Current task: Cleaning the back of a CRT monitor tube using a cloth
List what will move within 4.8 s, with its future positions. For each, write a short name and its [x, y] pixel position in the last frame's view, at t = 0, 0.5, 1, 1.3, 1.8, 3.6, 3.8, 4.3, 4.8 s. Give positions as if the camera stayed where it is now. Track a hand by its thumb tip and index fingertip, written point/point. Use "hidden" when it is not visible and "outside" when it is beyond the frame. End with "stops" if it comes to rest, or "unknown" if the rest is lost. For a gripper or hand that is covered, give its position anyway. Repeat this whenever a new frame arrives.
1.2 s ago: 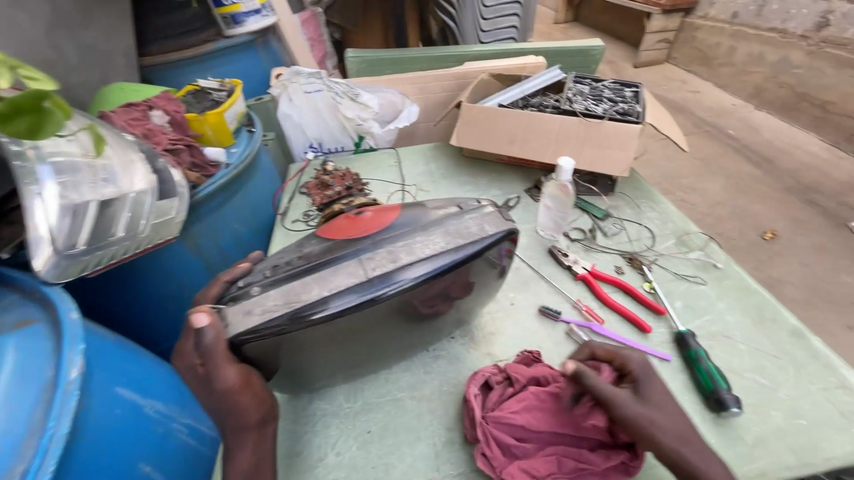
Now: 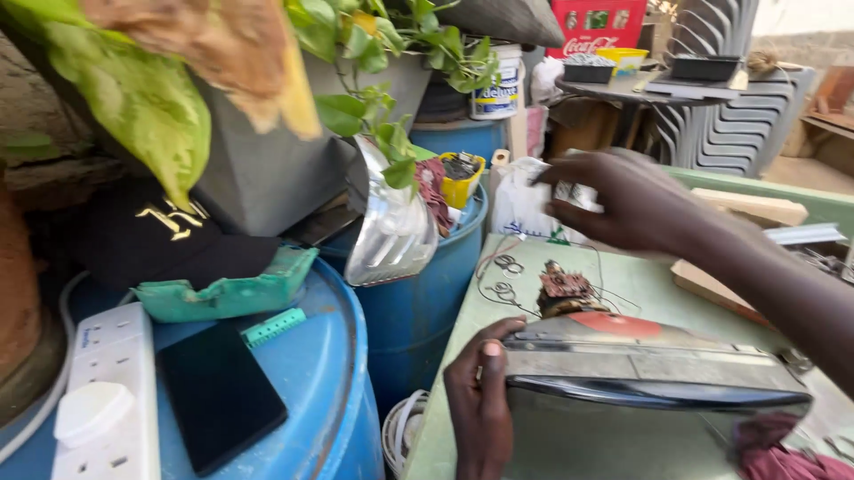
CRT monitor tube: [647, 393] [534, 328] [531, 322] [526, 327] [542, 314] [597, 379] [591, 383] [591, 378] [573, 373]
dusty reddish-brown cloth: [432, 191] [432, 191] [432, 191] [427, 156] [418, 93] outside outside outside outside
left hand: [491, 340]/[526, 325] [486, 326]/[517, 315] [484, 318]/[517, 307] [488, 323]/[516, 312] [486, 315]/[515, 308] [477, 293]/[509, 290] [477, 289]/[509, 294] [477, 287]/[502, 286] [497, 361]/[469, 339]
right hand: [555, 208]/[539, 186] [409, 153]/[393, 146] [430, 166]/[414, 145] [434, 176]/[424, 165] [439, 73]/[426, 64] outside [825, 323]/[778, 325] outside/[719, 447] [679, 403]/[658, 378]

